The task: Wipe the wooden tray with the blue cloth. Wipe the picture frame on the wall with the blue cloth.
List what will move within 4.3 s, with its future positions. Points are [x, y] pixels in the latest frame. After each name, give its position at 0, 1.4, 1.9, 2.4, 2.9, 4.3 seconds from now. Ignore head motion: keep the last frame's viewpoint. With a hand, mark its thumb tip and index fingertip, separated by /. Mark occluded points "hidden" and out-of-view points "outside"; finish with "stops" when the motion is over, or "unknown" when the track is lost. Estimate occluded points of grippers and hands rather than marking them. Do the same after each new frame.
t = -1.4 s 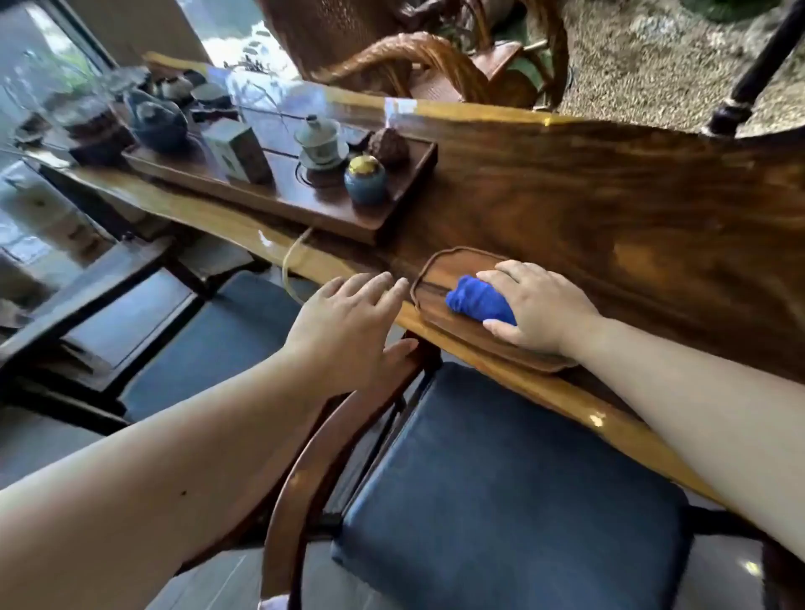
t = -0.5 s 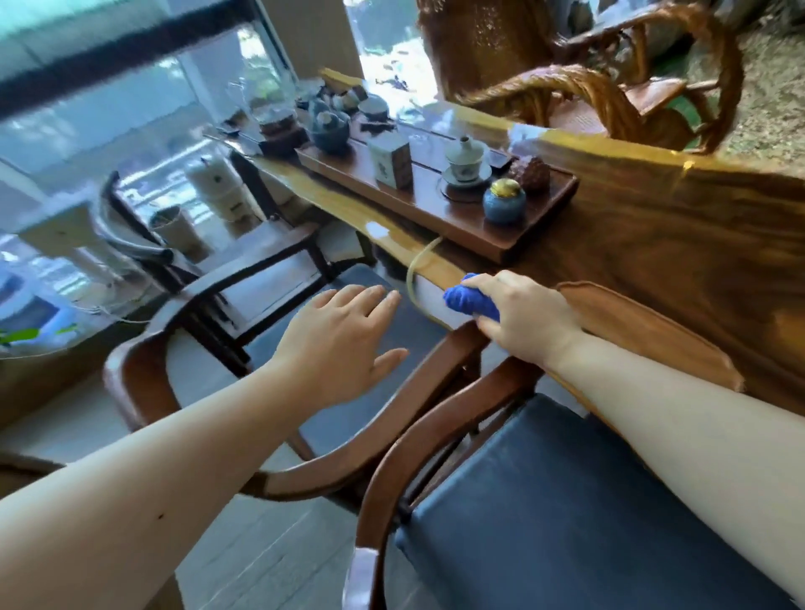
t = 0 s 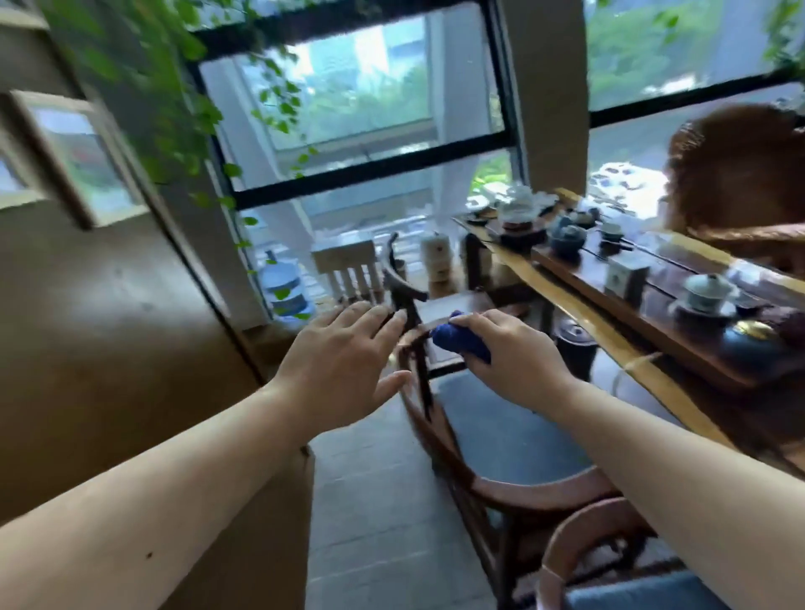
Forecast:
blue cloth: [465, 340] outside outside outside outside outside
left hand: [408, 372]/[393, 316] outside outside outside stops
right hand: [461, 355]/[452, 319] outside outside outside outside outside

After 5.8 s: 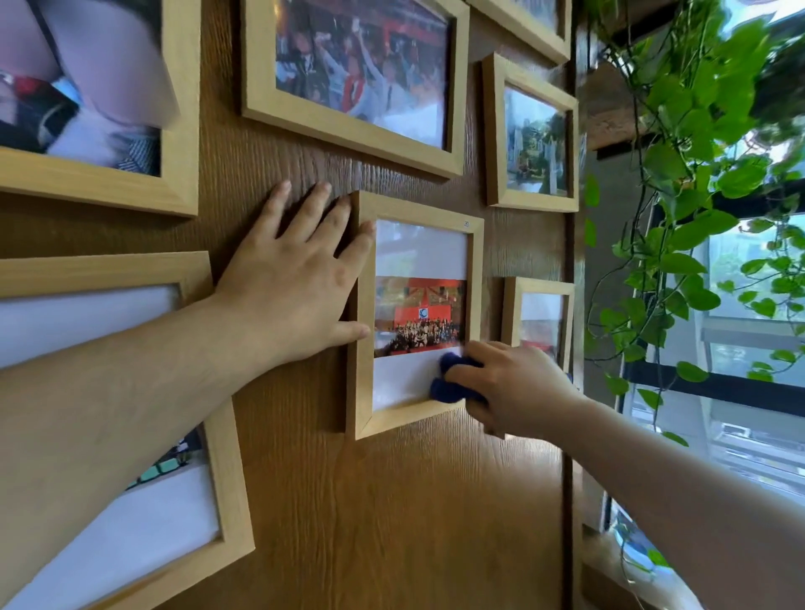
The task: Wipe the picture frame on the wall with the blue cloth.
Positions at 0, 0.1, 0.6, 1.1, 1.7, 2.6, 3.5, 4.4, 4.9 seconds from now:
blue cloth: [457, 381] [465, 353] [418, 96] outside [317, 10] [423, 114] [418, 91] outside outside
left hand: [379, 324]/[373, 208] [382, 322]/[375, 203] [325, 140]/[295, 39] [311, 103]/outside [297, 121]/[249, 14] [303, 130]/[251, 0] [312, 106]/outside outside outside
right hand: [462, 396]/[448, 377] [467, 370]/[452, 343] [410, 114]/[407, 66] outside [309, 28]/outside [420, 130]/[416, 97] [405, 100]/[410, 64] outside outside

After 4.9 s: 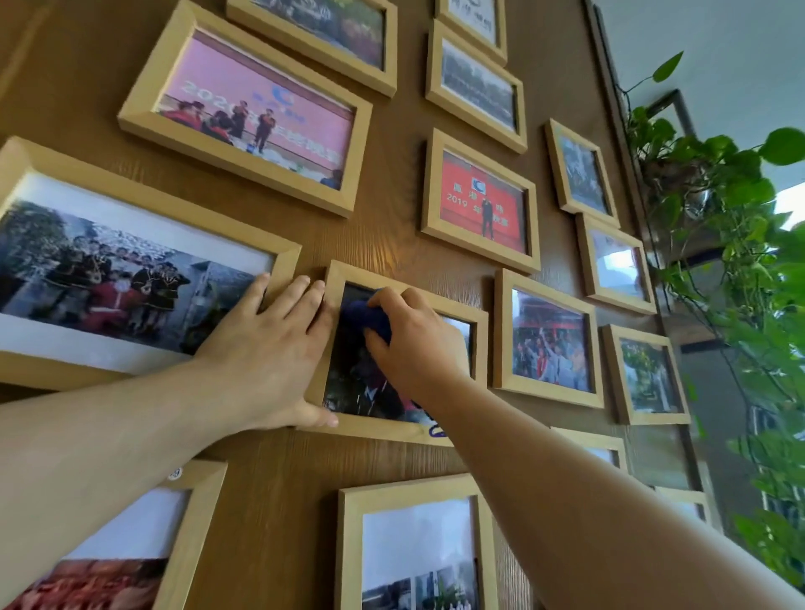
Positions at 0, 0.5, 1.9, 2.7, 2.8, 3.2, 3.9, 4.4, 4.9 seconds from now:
blue cloth: [370, 319] [400, 347] [463, 409] [415, 537] [411, 565] [384, 561] [395, 607] [400, 606] outside
left hand: [347, 411]/[329, 292] [344, 414]/[333, 291] [343, 414]/[333, 292] [351, 605]/[354, 455] outside/[363, 481] [363, 604]/[380, 481] [365, 599]/[380, 480] [364, 600]/[378, 480] outside/[376, 480]
right hand: [367, 328]/[371, 298] [400, 357]/[404, 329] [463, 424]/[460, 394] [402, 556]/[409, 511] [398, 586]/[407, 538] [374, 579]/[382, 534] outside/[392, 586] outside/[398, 584] outside

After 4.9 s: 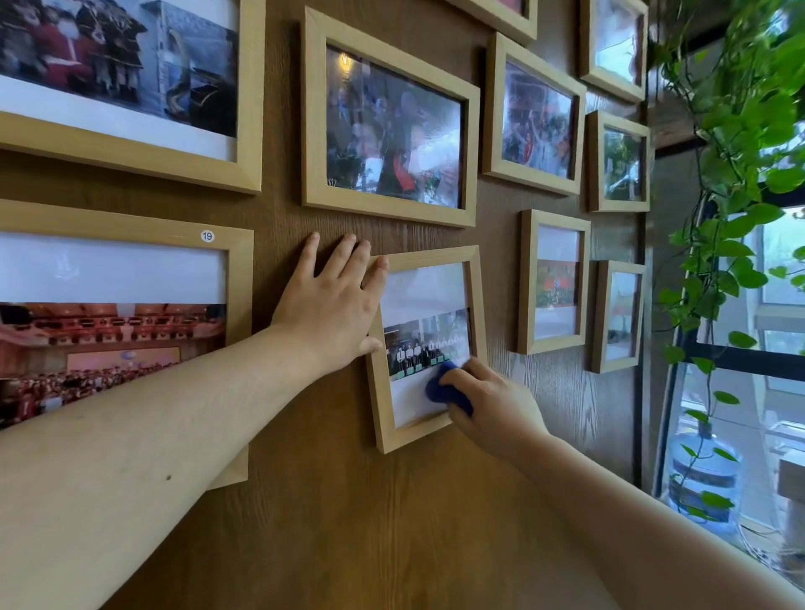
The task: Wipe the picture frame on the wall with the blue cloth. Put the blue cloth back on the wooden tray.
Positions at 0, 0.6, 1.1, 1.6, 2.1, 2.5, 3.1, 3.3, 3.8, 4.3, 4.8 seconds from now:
blue cloth: [449, 390] [463, 393] [449, 399] [507, 350] [675, 417] outside hidden hidden hidden hidden hidden
left hand: [389, 338]/[386, 247] [389, 338]/[386, 247] [388, 337]/[384, 248] [477, 334]/[466, 256] [630, 428]/[608, 365] [741, 570]/[714, 491] unknown
right hand: [447, 404]/[443, 381] [463, 405]/[460, 388] [448, 411]/[445, 387] [504, 362]/[501, 334] [671, 432]/[665, 401] outside unknown

